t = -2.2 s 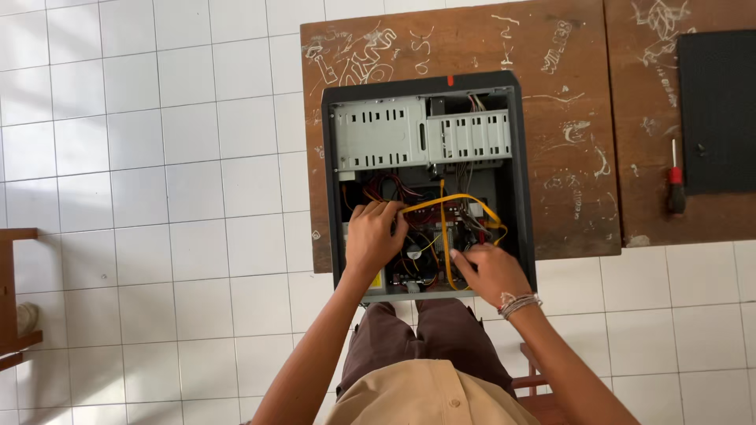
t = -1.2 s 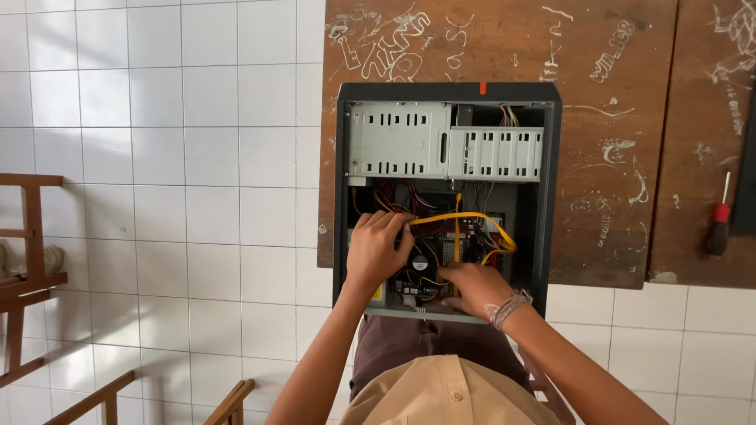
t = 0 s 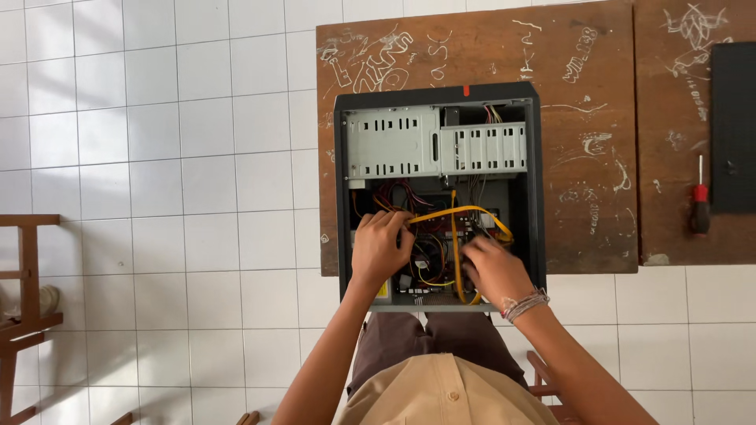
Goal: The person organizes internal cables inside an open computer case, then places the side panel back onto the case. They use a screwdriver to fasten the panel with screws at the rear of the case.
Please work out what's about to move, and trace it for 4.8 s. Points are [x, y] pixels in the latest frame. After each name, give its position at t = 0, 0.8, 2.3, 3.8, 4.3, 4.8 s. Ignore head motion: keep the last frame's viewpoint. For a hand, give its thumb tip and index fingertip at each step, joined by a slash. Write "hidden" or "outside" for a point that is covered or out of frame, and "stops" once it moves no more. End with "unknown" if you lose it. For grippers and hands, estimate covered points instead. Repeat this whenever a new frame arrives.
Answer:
bundle of thin front-panel wires: [472, 236] [463, 237] [474, 235] [479, 233] [482, 233] [478, 215]
right hand: [462, 266]/[462, 254] [451, 244]/[450, 236] [455, 273]/[462, 234] [472, 262]/[501, 222] [503, 200]/[499, 189] [471, 183]/[475, 185]

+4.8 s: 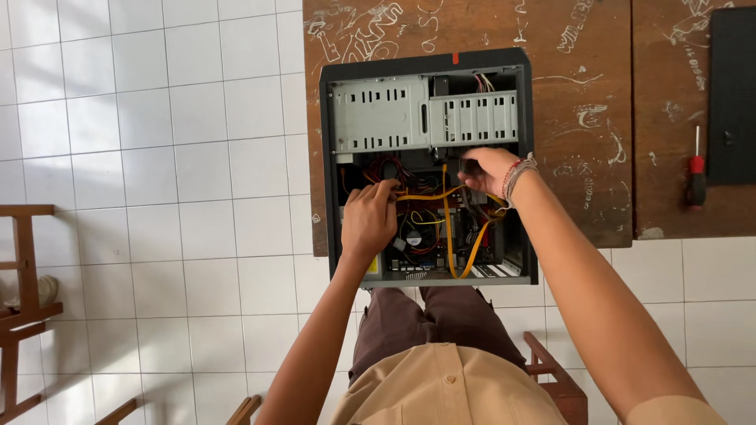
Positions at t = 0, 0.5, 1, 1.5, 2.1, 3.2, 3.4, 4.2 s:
yellow SATA cable: [454, 191] [453, 193] [459, 190] [462, 185] [459, 177] [456, 178] [456, 178] [465, 176]
bundle of thin front-panel wires: [469, 189] [479, 187] [480, 180] [472, 197] [473, 195] [468, 209] stops
right hand: [462, 156]/[466, 158] [472, 162]/[477, 165] [474, 163]/[482, 180] [463, 222]/[453, 222] [478, 213]/[477, 221] [481, 231]/[460, 218] [487, 268]/[467, 258] [499, 261]/[480, 240]

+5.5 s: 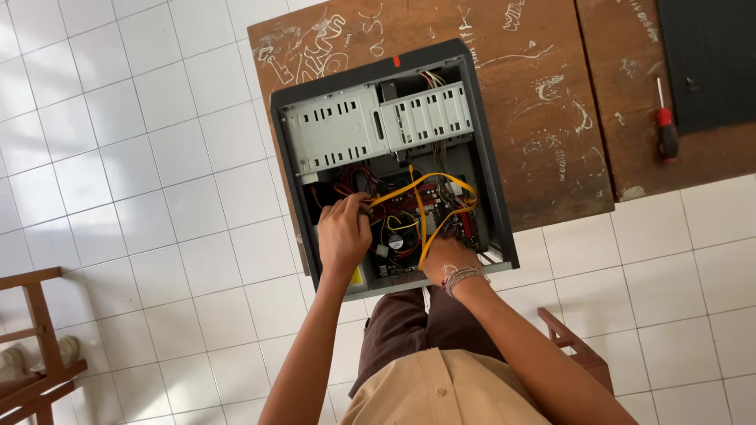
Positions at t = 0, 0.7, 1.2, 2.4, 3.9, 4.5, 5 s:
left hand: [355, 212]/[367, 198] [356, 220]/[367, 208] [367, 212]/[374, 201] [463, 205]/[452, 202] [465, 221]/[457, 205] [452, 214]/[442, 215] [455, 213]/[443, 212]
right hand: [431, 256]/[436, 270] [439, 260]/[440, 263] [443, 261]/[440, 255] [441, 255]/[457, 227] [445, 247]/[452, 254] [444, 252]/[453, 244] [447, 254]/[456, 246]

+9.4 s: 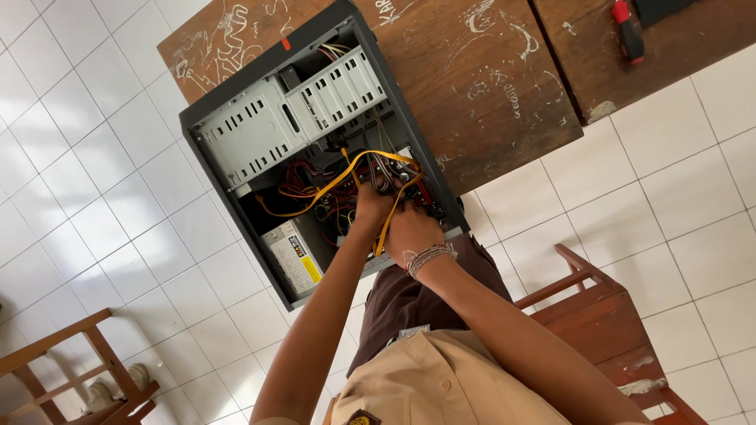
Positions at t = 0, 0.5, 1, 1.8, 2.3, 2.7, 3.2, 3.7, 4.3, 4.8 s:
bundle of thin front-panel wires: [380, 176] [372, 187] [367, 191] [372, 187] [376, 185] [374, 185] [374, 184] [376, 185] [379, 197] [374, 209]
left hand: [393, 188]/[401, 183] [398, 204]/[396, 190] [394, 206]/[392, 191] [390, 197]/[386, 186] [395, 196]/[388, 185] [391, 197]/[386, 185] [388, 202]/[391, 185] [387, 200]/[385, 187] [335, 235]/[340, 216] [339, 257]/[342, 250]
right hand: [393, 232]/[399, 226] [406, 200]/[409, 179] [395, 213]/[398, 199] [380, 227]/[372, 212] [383, 229]/[376, 206] [383, 229]/[376, 205] [383, 229]/[377, 205] [384, 230]/[375, 208] [378, 239]/[377, 223] [371, 243]/[376, 238]

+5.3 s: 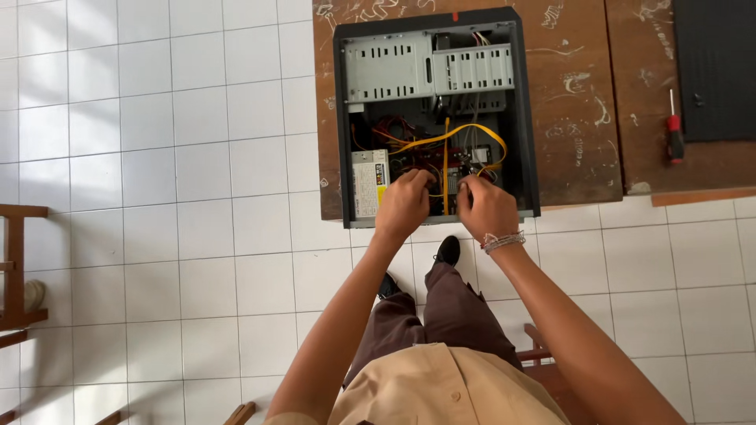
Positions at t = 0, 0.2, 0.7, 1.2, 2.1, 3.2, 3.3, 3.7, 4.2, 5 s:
bundle of thin front-panel wires: [467, 163] [467, 163] [466, 164] [467, 161] [612, 142] hidden hidden hidden hidden hidden
small dark screws: [698, 99] [698, 99] [698, 99] [698, 99] [698, 99] [571, 143] [561, 142] [544, 147] [607, 137] [576, 157]
left hand: [423, 189]/[433, 184] [423, 187]/[433, 184] [424, 187]/[433, 185] [422, 187]/[429, 184] [496, 156]/[510, 144] [746, 114]/[749, 97] [723, 116]/[724, 104] [689, 113]/[686, 114] outside outside
right hand: [463, 186]/[461, 189] [464, 186]/[462, 188] [462, 188]/[461, 191] [461, 187]/[461, 191] [619, 206]/[604, 187] outside outside outside outside outside

